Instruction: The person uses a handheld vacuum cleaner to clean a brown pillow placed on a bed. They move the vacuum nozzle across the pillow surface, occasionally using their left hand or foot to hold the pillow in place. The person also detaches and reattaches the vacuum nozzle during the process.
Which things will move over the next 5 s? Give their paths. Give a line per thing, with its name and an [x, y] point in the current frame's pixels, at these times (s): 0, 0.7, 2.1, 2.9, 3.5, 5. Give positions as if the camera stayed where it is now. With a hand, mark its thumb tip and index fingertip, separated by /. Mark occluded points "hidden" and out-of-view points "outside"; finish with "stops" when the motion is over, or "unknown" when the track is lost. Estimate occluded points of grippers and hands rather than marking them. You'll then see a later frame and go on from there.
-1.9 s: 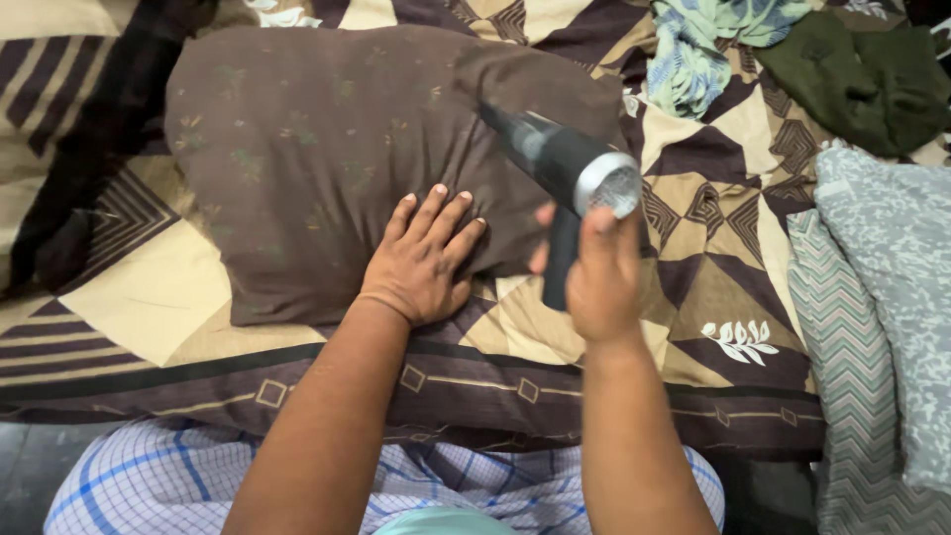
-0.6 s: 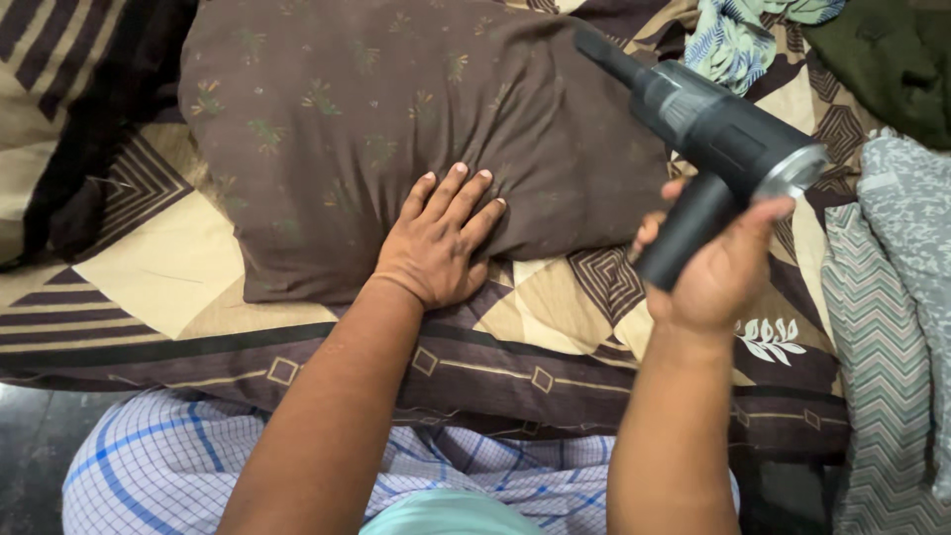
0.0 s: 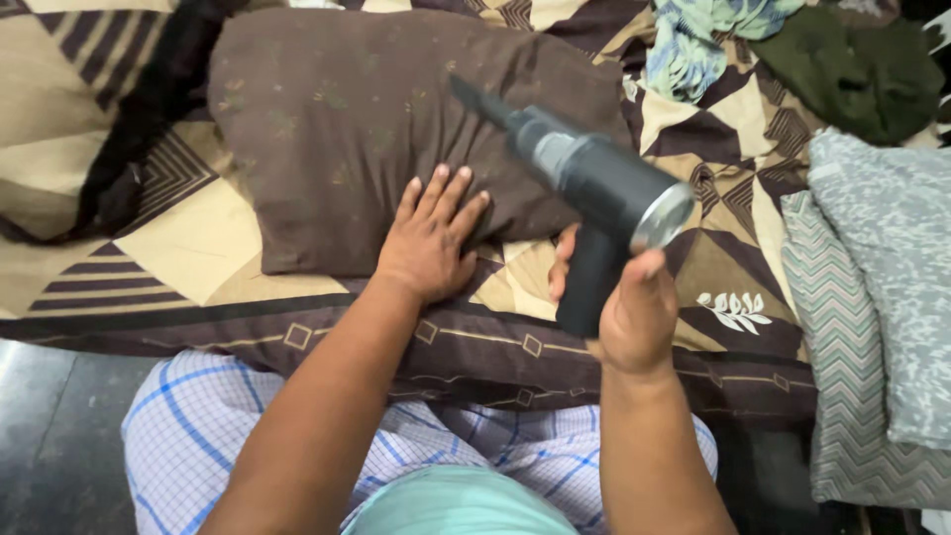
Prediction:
black and silver handheld vacuum: [594, 178] [429, 258] [333, 70] [384, 118] [405, 75] [308, 43]
brown pillow: [409, 134] [405, 121] [312, 129] stops
left hand: [477, 257]/[483, 191] [315, 222]/[264, 196] [314, 210]/[261, 168] [387, 215]/[388, 205] stops
right hand: [655, 268]/[589, 220] [435, 323]/[435, 286] [342, 127]/[351, 117] [382, 171]/[396, 166] [410, 127]/[414, 136] [323, 79]/[332, 97]

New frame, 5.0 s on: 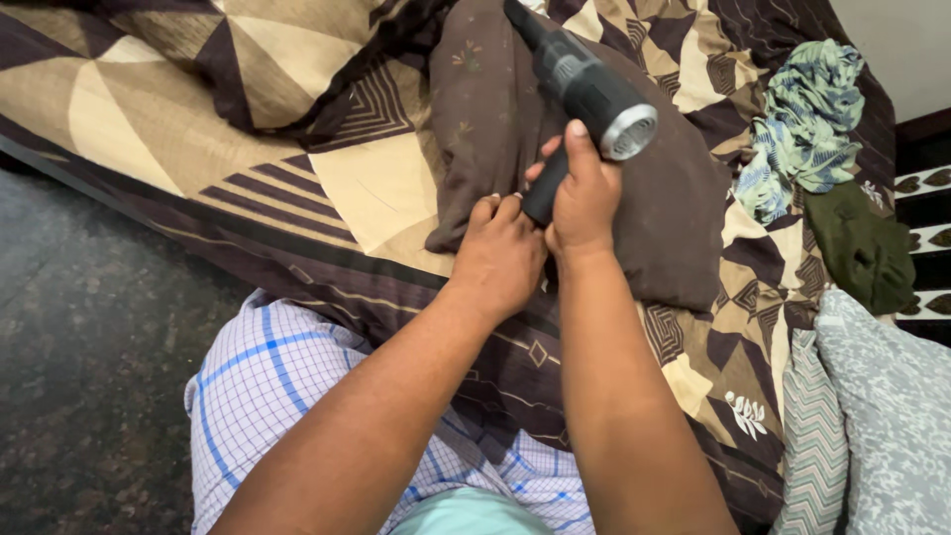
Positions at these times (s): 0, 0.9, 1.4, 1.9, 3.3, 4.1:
black and silver handheld vacuum: [582, 86] [524, 130] [647, 184] [657, 172] [715, 150] [709, 153]
left hand: [536, 246]/[531, 243] [549, 253]/[549, 230] [530, 252]/[539, 222] [530, 254]/[531, 244] [543, 267]/[556, 229] [546, 270]/[558, 235]
right hand: [578, 122]/[564, 135] [511, 187]/[513, 188] [651, 244]/[645, 213] [648, 210]/[642, 198] [730, 174]/[719, 168] [732, 185]/[715, 169]

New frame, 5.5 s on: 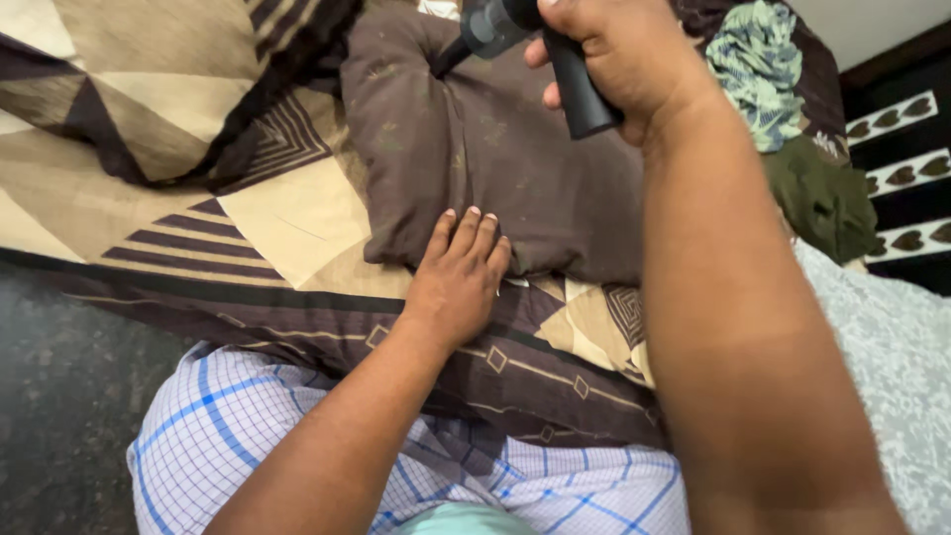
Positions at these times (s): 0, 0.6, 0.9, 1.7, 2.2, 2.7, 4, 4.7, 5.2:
black and silver handheld vacuum: [523, 21] [632, 73] [715, 57] [722, 123] [797, 107] [618, 115] [667, 318] [615, 188] [681, 333]
left hand: [493, 273]/[499, 236] [495, 278]/[501, 237] [498, 280]/[504, 241] [500, 289]/[505, 245] [498, 289]/[504, 251] [502, 278]/[502, 257] [519, 295]/[527, 261] [525, 301]/[519, 283] [523, 301]/[526, 273]
right hand: [552, 2]/[543, 12] [654, 84]/[641, 62] [781, 42]/[758, 36] [746, 128]/[735, 121] [813, 125]/[815, 103] [609, 139]/[620, 139] [639, 358]/[640, 349] [589, 217]/[589, 220] [651, 369]/[653, 363]

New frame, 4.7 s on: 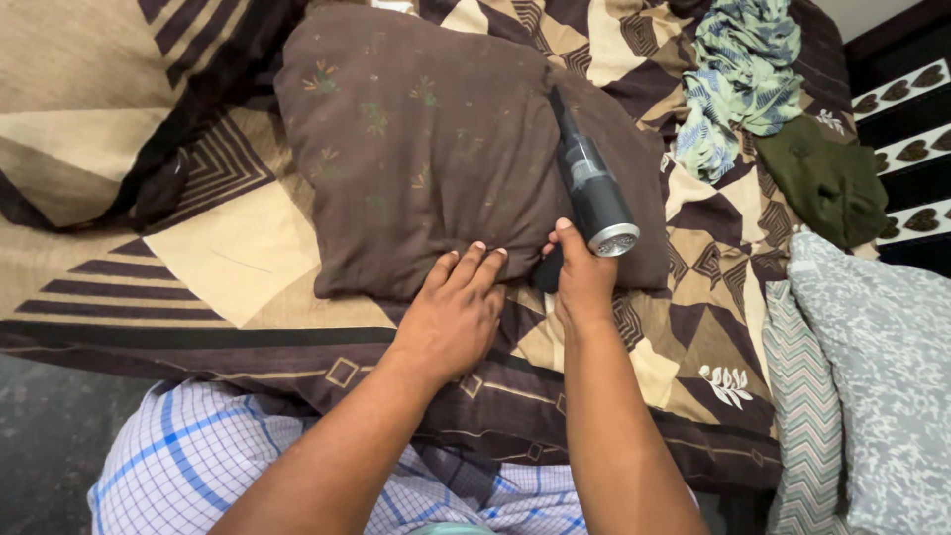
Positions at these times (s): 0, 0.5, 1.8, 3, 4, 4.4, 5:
black and silver handheld vacuum: [591, 189] [658, 342] [664, 331] [689, 332] [666, 319] [505, 390] [534, 385]
left hand: [497, 312]/[491, 293] [494, 312]/[498, 283] [495, 319]/[500, 288] [495, 321]/[487, 301] [503, 302]/[506, 278] [363, 191]/[313, 179] [348, 198]/[321, 205]
right hand: [565, 220]/[566, 222] [627, 380]/[630, 373] [632, 353]/[636, 349] [665, 355]/[664, 357] [636, 360]/[638, 347] [477, 450]/[486, 431] [510, 432]/[540, 401]

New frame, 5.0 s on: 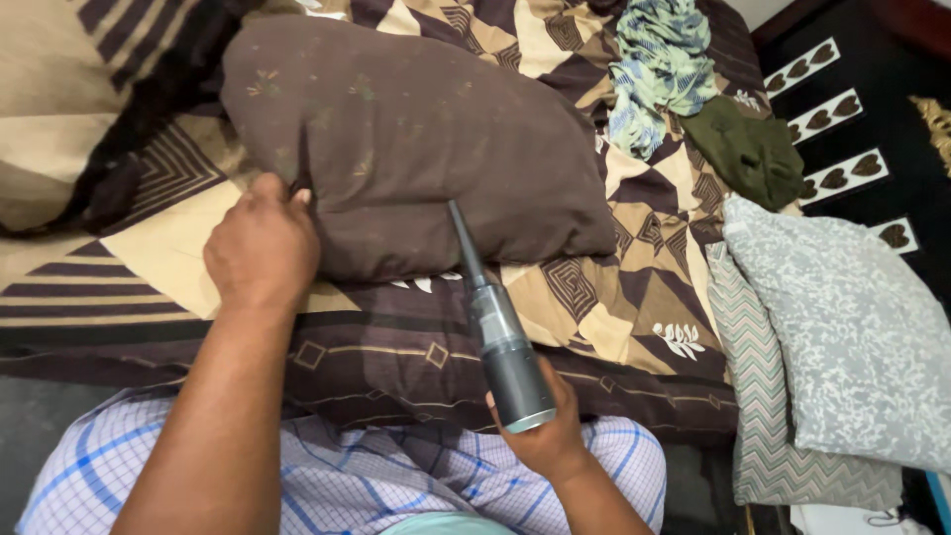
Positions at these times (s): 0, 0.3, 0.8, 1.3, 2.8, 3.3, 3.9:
black and silver handheld vacuum: [505, 349] [553, 341] [617, 321] [616, 313] [528, 309] [579, 344] [609, 354]
brown pillow: [416, 152] [413, 158] [392, 158] [408, 153] stops
left hand: [305, 196]/[279, 207] [291, 201]/[259, 211] [262, 213]/[237, 210] [401, 241]/[380, 181] [399, 246]/[379, 188] [394, 241]/[374, 187] [388, 229]/[376, 191]
right hand: [489, 396]/[512, 364] [535, 383]/[553, 358] [595, 352]/[601, 347] [597, 351]/[595, 332] [512, 344]/[530, 319] [560, 382]/[572, 365] [602, 392]/[622, 371]

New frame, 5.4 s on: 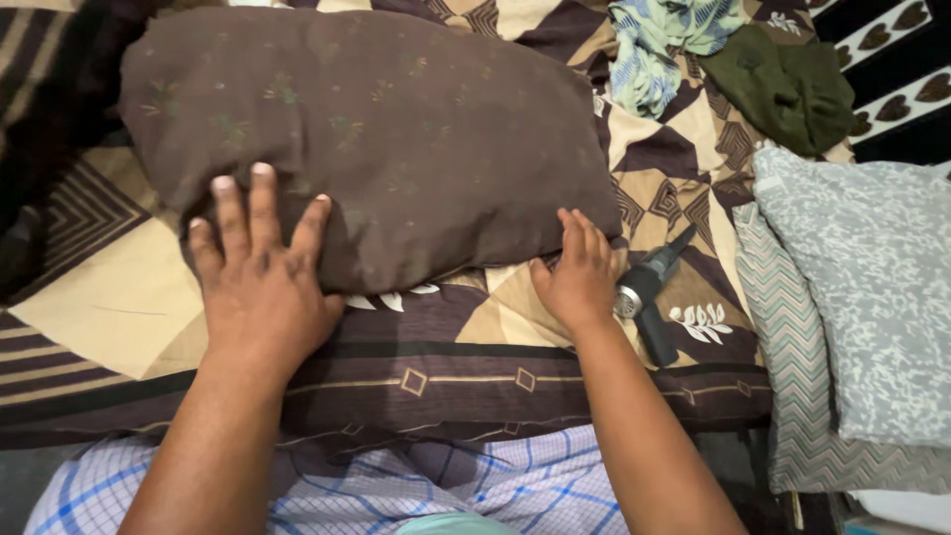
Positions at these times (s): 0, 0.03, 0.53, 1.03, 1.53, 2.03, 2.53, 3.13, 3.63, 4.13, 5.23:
black and silver handheld vacuum: [645, 282] [645, 282] [645, 282] [645, 282] [645, 282] [645, 282] [645, 282] [645, 282] [645, 282] [645, 282] [626, 286]
brown pillow: [371, 149] [371, 149] [474, 110] [390, 266] [381, 216] [381, 216] [381, 216] [381, 216] [381, 216] [382, 220] [429, 169]
left hand: [342, 304]/[315, 192] [338, 298]/[314, 189] [182, 145]/[195, 111] [303, 50]/[285, 0] [408, 195]/[398, 145] [407, 149]/[389, 106] [415, 225]/[391, 155] [310, 186]/[221, 105] [239, 137]/[173, 90] [218, 133]/[141, 108] [267, 252]/[205, 195]
right hand: [541, 266]/[570, 215] [542, 262]/[571, 211] [716, 139]/[722, 83] [546, 124]/[559, 69] [420, 213]/[427, 158] [411, 149]/[425, 104] [420, 226]/[448, 166] [461, 229]/[495, 177] [486, 175]/[515, 136] [480, 359]/[511, 282] [598, 323]/[645, 294]

